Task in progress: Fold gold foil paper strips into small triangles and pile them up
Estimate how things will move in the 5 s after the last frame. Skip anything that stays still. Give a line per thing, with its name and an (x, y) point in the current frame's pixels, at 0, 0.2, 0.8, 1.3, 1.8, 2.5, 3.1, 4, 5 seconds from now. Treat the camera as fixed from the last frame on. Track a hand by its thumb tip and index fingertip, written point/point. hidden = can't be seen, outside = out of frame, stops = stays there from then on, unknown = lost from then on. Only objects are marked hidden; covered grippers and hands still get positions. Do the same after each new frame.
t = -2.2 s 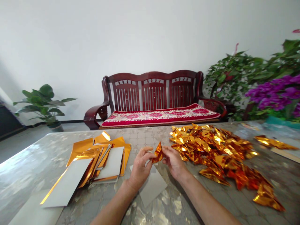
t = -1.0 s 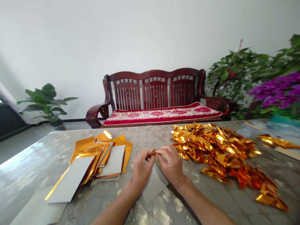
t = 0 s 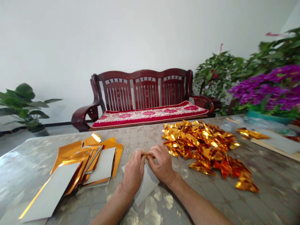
gold foil triangle: (147, 155) (146, 156) (144, 151) (147, 149) (146, 149) (146, 151) (190, 130) hidden hidden
gold foil triangle: hidden hidden hidden hidden hidden hidden hidden (197, 150) (154, 157)
left hand: (144, 156)/(146, 157) (142, 156)/(145, 157) (140, 153)/(141, 150) (141, 150)/(143, 148) (140, 152)/(141, 148) (140, 152)/(142, 150) (141, 157)/(143, 153) (143, 160)/(147, 159) (150, 159)/(149, 152)
right hand: (150, 154)/(149, 157) (150, 155)/(148, 157) (150, 151)/(147, 152) (151, 149)/(151, 149) (152, 150)/(150, 145) (153, 150)/(150, 149) (194, 129)/(192, 128) (202, 153)/(196, 152) (160, 153)/(158, 156)

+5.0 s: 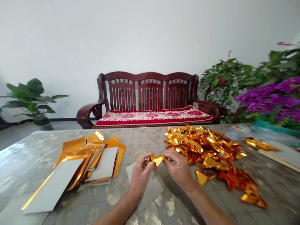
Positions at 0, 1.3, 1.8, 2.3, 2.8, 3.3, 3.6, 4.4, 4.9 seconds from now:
gold foil triangle: (157, 160) (154, 170) (155, 167) (154, 167) (154, 168) (153, 169) (157, 159) (153, 160) (165, 154)
left hand: (152, 162)/(152, 155) (153, 162)/(153, 165) (151, 162)/(154, 162) (152, 163)/(153, 167) (151, 163)/(152, 167) (151, 162)/(153, 166) (145, 157)/(149, 156) (146, 159)/(148, 160) (148, 161)/(149, 158)
right hand: (163, 157)/(162, 159) (156, 161)/(154, 162) (157, 161)/(157, 163) (156, 162)/(157, 166) (158, 164)/(156, 166) (157, 164)/(154, 165) (163, 155)/(162, 156) (160, 162)/(159, 157) (175, 152)/(172, 152)

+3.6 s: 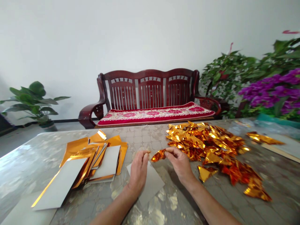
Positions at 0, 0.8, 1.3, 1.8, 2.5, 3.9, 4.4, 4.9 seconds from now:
gold foil triangle: (159, 156) (155, 157) (167, 151) hidden hidden hidden hidden hidden
gold foil triangle: hidden hidden hidden hidden hidden (164, 164) (161, 166) (160, 159)
left hand: (147, 155)/(151, 153) (148, 157)/(150, 157) (150, 158)/(151, 155) (149, 160)/(151, 159) (149, 161)/(152, 160) (154, 156)/(158, 156) (159, 160)/(156, 156) (154, 165)/(159, 164)
right hand: (165, 152)/(163, 153) (162, 158)/(161, 154) (177, 148)/(173, 148) (229, 145)/(227, 144) (236, 145)/(235, 147) (175, 155)/(172, 155) (167, 157)/(163, 157) (166, 154)/(164, 153)

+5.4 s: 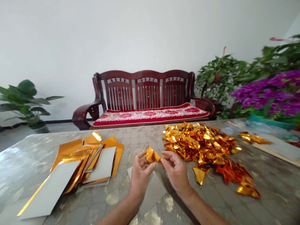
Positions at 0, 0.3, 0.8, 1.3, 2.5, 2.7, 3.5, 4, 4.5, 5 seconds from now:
left hand: (156, 163)/(147, 154) (156, 162)/(148, 156) (155, 162)/(148, 155) (156, 163)/(151, 158) (158, 162)/(152, 157) (156, 162)/(150, 153) (150, 166)/(153, 164) (150, 166)/(154, 166) stops
right hand: (162, 158)/(162, 153) (159, 161)/(157, 155) (157, 163)/(157, 153) (158, 165)/(157, 153) (158, 163)/(157, 164) (162, 163)/(158, 164) (211, 144)/(209, 142) (209, 145)/(207, 142) (197, 149)/(194, 147) (200, 148)/(197, 143)

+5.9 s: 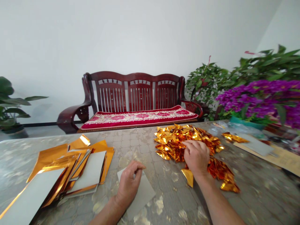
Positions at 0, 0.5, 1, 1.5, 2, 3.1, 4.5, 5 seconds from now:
white-backed gold foil sheet: (141, 193) (136, 190) (138, 169) (138, 167) (138, 165) stops
left hand: (141, 168)/(144, 171) (128, 159)/(132, 156) (133, 166)/(138, 164) (132, 185)/(137, 179) (130, 176)/(134, 175) (133, 174)/(131, 183) (131, 174)/(128, 179) (131, 174)/(128, 177)
right hand: (188, 147)/(182, 143) (145, 184)/(140, 175) (145, 178)/(143, 165) (145, 172)/(143, 166) (145, 180)/(143, 171) (148, 170)/(150, 176) (147, 170)/(152, 173) (148, 169)/(152, 172)

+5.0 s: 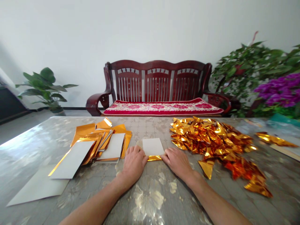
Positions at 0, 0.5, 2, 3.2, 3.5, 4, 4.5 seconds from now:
bundle of folded foil strips: (106, 141) (106, 141) (106, 141) (106, 141) (106, 141) (97, 137) (88, 134)
left hand: (147, 155)/(144, 158) (147, 155)/(143, 157) (150, 167)/(152, 166) (148, 163)/(151, 163) (111, 142)/(110, 134) unknown

